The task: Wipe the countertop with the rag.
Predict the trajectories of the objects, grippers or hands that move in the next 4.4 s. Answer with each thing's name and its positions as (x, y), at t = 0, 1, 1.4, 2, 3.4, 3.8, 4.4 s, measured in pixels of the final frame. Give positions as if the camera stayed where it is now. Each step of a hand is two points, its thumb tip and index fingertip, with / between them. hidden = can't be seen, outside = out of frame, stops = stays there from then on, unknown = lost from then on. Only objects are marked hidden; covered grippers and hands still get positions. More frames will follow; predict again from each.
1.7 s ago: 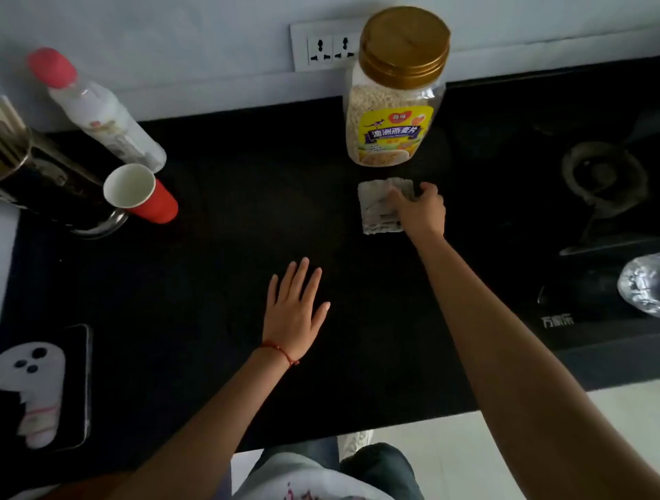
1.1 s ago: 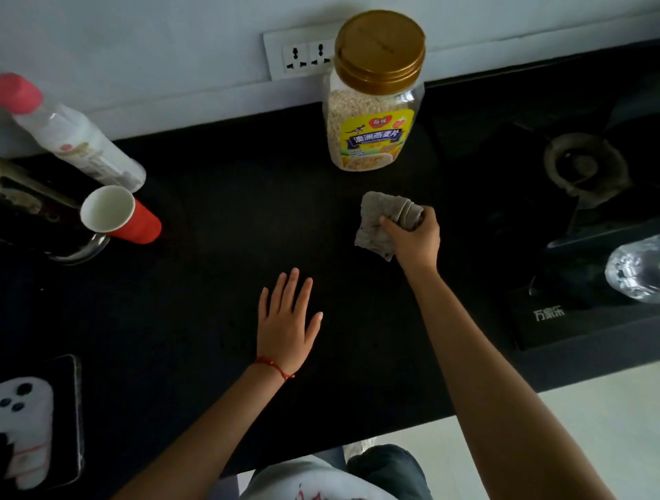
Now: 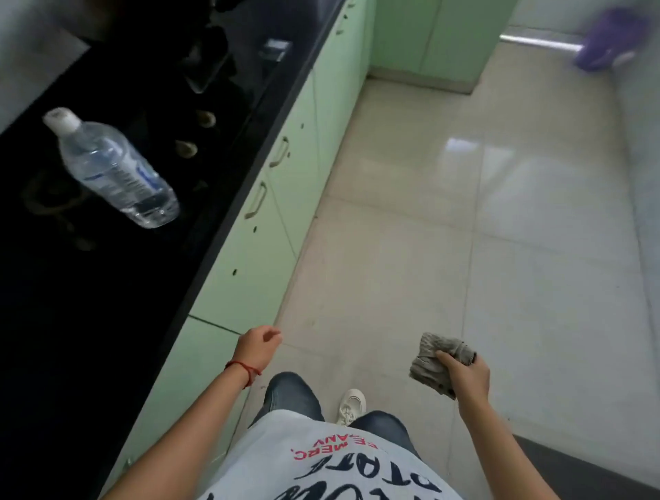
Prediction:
grey rag: (440, 363) (510, 180) (532, 102) (526, 18) outside outside outside
left hand: (279, 339)/(283, 339) (401, 122)/(404, 124) (422, 78)/(428, 75) (431, 11)/(437, 6) outside outside outside
right hand: (435, 351)/(444, 349) (507, 170)/(515, 177) (532, 92)/(536, 101) (526, 10)/(530, 17) outside outside outside

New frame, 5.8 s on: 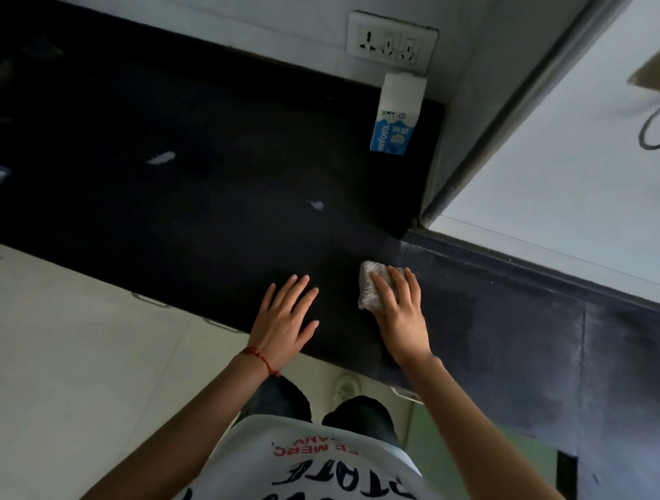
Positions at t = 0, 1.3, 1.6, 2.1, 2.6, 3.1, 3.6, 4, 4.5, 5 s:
grey rag: (377, 286) (313, 190) (271, 214) (190, 153) (153, 136) (124, 169) (175, 146) (151, 178) (207, 250) outside
left hand: (314, 321)/(311, 296) (225, 242)/(232, 222) (223, 241)/(229, 221) (116, 211)/(111, 189) (85, 205)/(97, 187) (84, 205)/(97, 187) (85, 205)/(97, 186) (83, 205)/(97, 190) (131, 226)/(142, 214) (245, 384)/(255, 376)
right hand: (368, 303)/(374, 273) (306, 206)/(309, 178) (260, 237)/(261, 203) (190, 168)/(192, 135) (145, 153)/(150, 127) (118, 184)/(121, 160) (171, 164)/(174, 135) (149, 196)/(150, 168) (192, 261)/(214, 246) outside

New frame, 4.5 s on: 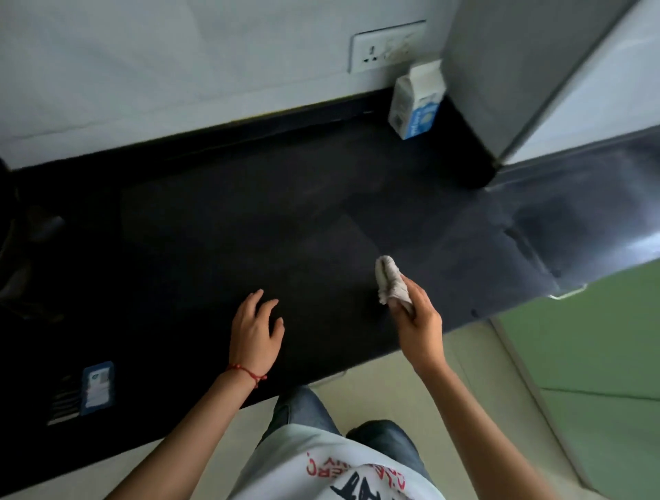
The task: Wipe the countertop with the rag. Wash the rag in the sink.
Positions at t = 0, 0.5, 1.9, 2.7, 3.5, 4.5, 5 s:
grey rag: (392, 282) outside outside outside outside outside outside
left hand: (277, 323)/(274, 306) (504, 359)/(494, 352) outside outside outside outside unknown
right hand: (389, 300)/(393, 276) outside outside outside outside outside outside

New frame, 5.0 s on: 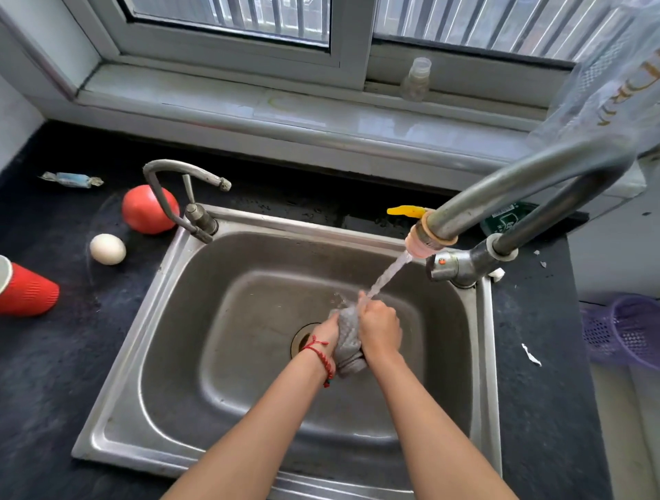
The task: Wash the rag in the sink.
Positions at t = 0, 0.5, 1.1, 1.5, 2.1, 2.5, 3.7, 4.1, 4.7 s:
grey rag: (349, 336) (360, 339) (356, 325) (352, 329) (350, 318) (348, 330) (349, 340) (347, 325) (345, 322)
right hand: (364, 288)/(359, 305) (391, 304)/(381, 321) (338, 322)/(355, 319) (365, 307)/(350, 322) (359, 300)/(356, 301) (353, 307)/(355, 327) (364, 293)/(364, 313) (344, 298)/(338, 318) (344, 311)/(338, 319)

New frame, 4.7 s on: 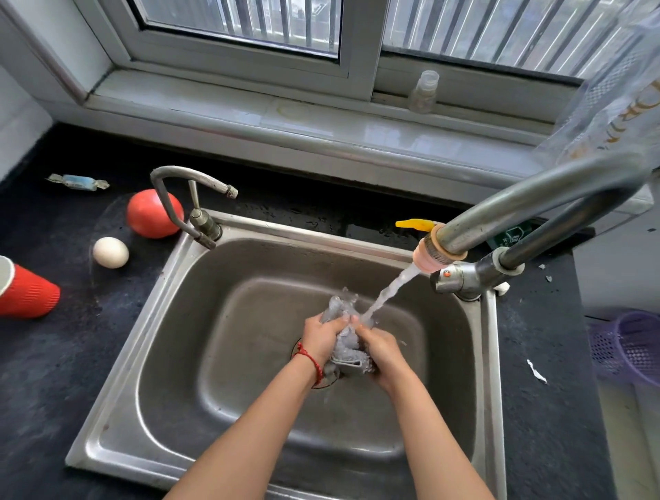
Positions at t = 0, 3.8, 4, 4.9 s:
grey rag: (346, 332) (355, 352) (351, 345) (343, 354)
left hand: (347, 320)/(350, 317) (344, 315)/(364, 331) (336, 305)/(355, 323) (334, 320)/(360, 331)
right hand: (347, 321)/(340, 328) (404, 305)/(407, 318) (424, 261)/(447, 263) (354, 331)/(342, 341)

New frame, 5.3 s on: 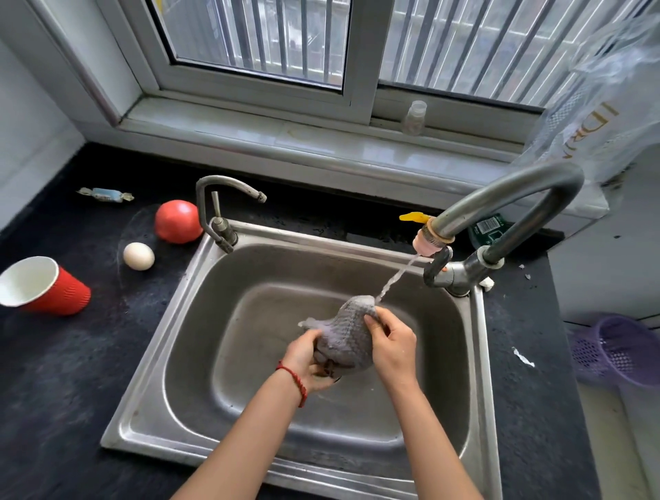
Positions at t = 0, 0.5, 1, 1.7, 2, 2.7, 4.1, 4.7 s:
grey rag: (344, 334) (364, 345) (369, 323) (389, 313) (378, 324) (381, 319) (359, 350) (352, 339)
left hand: (328, 330)/(337, 338) (357, 317)/(363, 311) (357, 292)/(351, 293) (391, 357)/(395, 313) (384, 342)/(376, 338) (367, 339)/(364, 336) (342, 348)/(339, 334) (361, 334)/(354, 346)
right hand: (365, 316)/(363, 310) (375, 325)/(365, 319) (393, 305)/(392, 321) (396, 290)/(380, 287) (429, 289)/(384, 290) (370, 301)/(381, 296) (374, 357)/(369, 361) (364, 346)/(360, 294)

